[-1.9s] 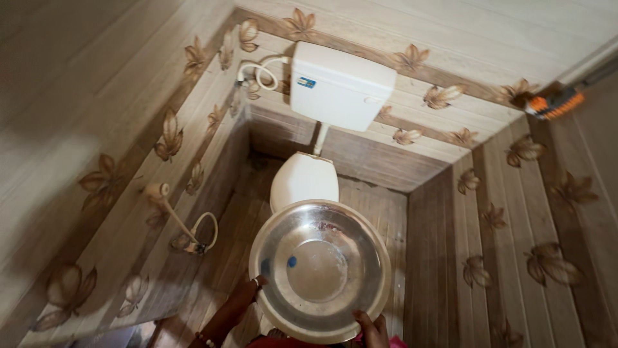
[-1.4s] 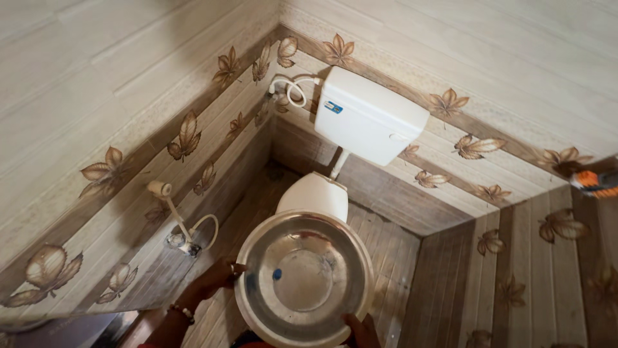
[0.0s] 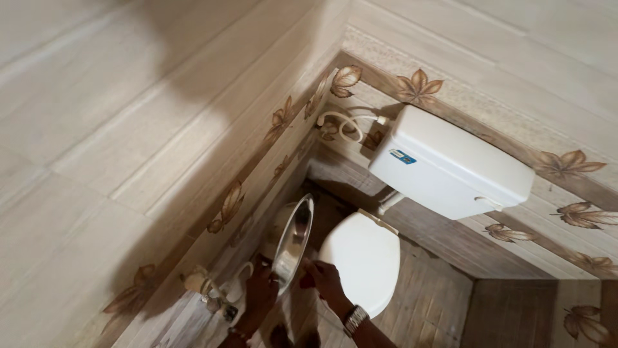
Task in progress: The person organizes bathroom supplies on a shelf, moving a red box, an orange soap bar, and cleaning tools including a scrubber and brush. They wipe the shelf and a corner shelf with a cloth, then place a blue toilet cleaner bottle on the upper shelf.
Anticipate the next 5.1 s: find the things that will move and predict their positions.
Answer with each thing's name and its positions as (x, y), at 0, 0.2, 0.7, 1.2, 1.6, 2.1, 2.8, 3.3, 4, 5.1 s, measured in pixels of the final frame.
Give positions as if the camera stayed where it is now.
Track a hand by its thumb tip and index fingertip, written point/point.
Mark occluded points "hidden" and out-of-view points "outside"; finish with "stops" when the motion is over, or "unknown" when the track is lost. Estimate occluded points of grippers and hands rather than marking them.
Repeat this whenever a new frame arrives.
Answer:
round steel basin: (292, 245) (290, 230) (283, 233) (276, 231) (278, 228) (277, 227) (276, 230) stops
dark red cloth: (307, 280) (286, 262) (283, 253) (274, 247) (274, 246) (271, 246) (271, 247) (276, 248) (286, 245) (298, 242)
left hand: (273, 276)/(274, 266) (279, 268)/(280, 255) (274, 271)/(271, 257) (271, 256)/(271, 253) (271, 260)/(271, 255) (271, 258)/(271, 251) (271, 260)/(270, 253) (271, 259)/(266, 241) (273, 251)/(269, 240) (250, 275)/(252, 270)
right hand: (307, 260)/(303, 273) (286, 247)/(284, 257) (283, 241)/(281, 247) (274, 240)/(274, 243) (274, 237)/(274, 242) (272, 238)/(271, 243) (271, 238)/(270, 246) (276, 236)/(273, 247) (274, 241)/(273, 238) (285, 238)/(286, 221)

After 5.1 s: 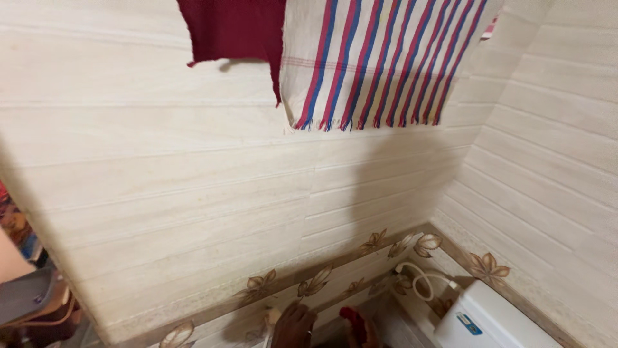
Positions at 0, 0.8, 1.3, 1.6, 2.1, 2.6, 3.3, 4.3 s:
dark red cloth: (352, 322) outside outside outside hidden hidden hidden hidden
left hand: (310, 322)/(314, 316) outside outside outside unknown
right hand: (345, 312)/(349, 301) outside outside outside unknown

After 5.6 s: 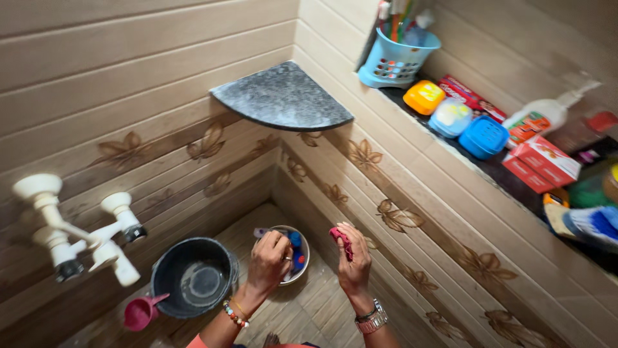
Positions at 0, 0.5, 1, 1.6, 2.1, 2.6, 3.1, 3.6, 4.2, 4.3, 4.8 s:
dark red cloth: (342, 242) (376, 234) (408, 252) (475, 272) (576, 290) outside outside outside outside outside outside
left hand: (290, 249)/(287, 247) (338, 224)/(332, 221) (369, 207)/(370, 202) (430, 213)/(441, 209) (530, 213)/(536, 206) outside outside outside outside outside outside
right hand: (340, 239)/(341, 229) (375, 231)/(378, 222) (416, 237)/(411, 243) (489, 260)/(489, 258) (584, 272)/(592, 277) outside outside outside outside outside outside

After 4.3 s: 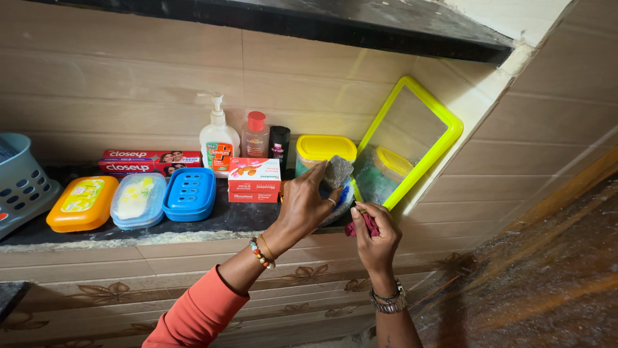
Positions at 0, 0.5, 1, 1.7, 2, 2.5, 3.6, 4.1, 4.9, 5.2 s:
dark red cloth: (364, 225) (369, 227) (305, 270) (42, 336) (19, 331) (9, 292) (6, 306) (6, 301) (11, 317) (13, 323)
grey scrubbing stone: (337, 172) (325, 167) (211, 229) outside outside outside outside outside outside outside
left hand: (341, 190)/(324, 160) (327, 188)/(311, 154) (215, 254)/(188, 220) outside outside outside (4, 337)/outside (4, 336)/outside outside outside
right hand: (355, 210)/(360, 203) (359, 209)/(364, 202) (297, 251)/(302, 245) (14, 343)/outside outside outside outside outside outside outside

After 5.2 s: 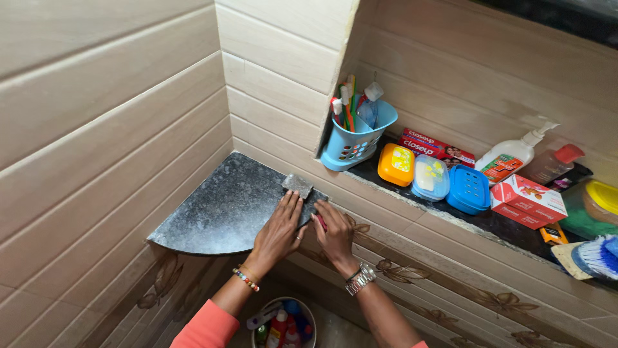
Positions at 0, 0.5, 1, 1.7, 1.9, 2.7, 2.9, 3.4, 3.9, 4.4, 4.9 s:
dark red cloth: (321, 221) (351, 237) hidden hidden hidden hidden hidden outside outside outside outside
left hand: (303, 228)/(299, 199) (305, 230)/(297, 199) (312, 220)/(304, 184) (309, 222)/(291, 187) (309, 223)/(292, 190) (343, 214)/(350, 206) (404, 221)/(404, 216) (565, 252)/(570, 249) outside/(611, 235) outside/(601, 229) outside/(617, 223)
right hand: (314, 215)/(317, 204) (346, 224)/(346, 219) (362, 217)/(357, 206) (321, 217)/(310, 197) (321, 217)/(308, 198) (371, 231)/(378, 231) (420, 238)/(432, 245) (603, 276)/outside outside outside outside

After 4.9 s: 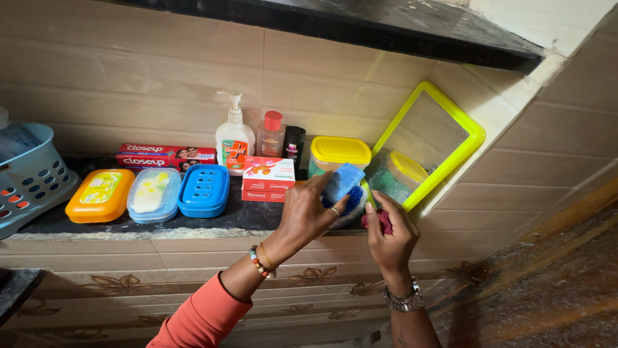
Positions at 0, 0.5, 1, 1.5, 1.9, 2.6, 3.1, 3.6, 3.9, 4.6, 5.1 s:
dark red cloth: (380, 222) (325, 259) (146, 291) (33, 330) (21, 325) (27, 317) (35, 312) (68, 316) (109, 311) (282, 276) (369, 249)
blue soap bar: (343, 183) (250, 217) (51, 323) outside outside outside outside outside outside outside outside
left hand: (345, 201)/(333, 173) (253, 242)/(236, 203) outside/(40, 304) outside outside outside outside (2, 318)/outside (5, 313)/outside (241, 242)/(226, 210) (345, 232)/(325, 184)
right hand: (369, 204)/(378, 192) (313, 239)/(319, 230) (120, 301)/(114, 279) outside outside outside/(19, 288) (2, 324)/(27, 287) (40, 322)/(52, 290) (84, 316)/(87, 286) (261, 269)/(269, 246) (354, 233)/(368, 217)

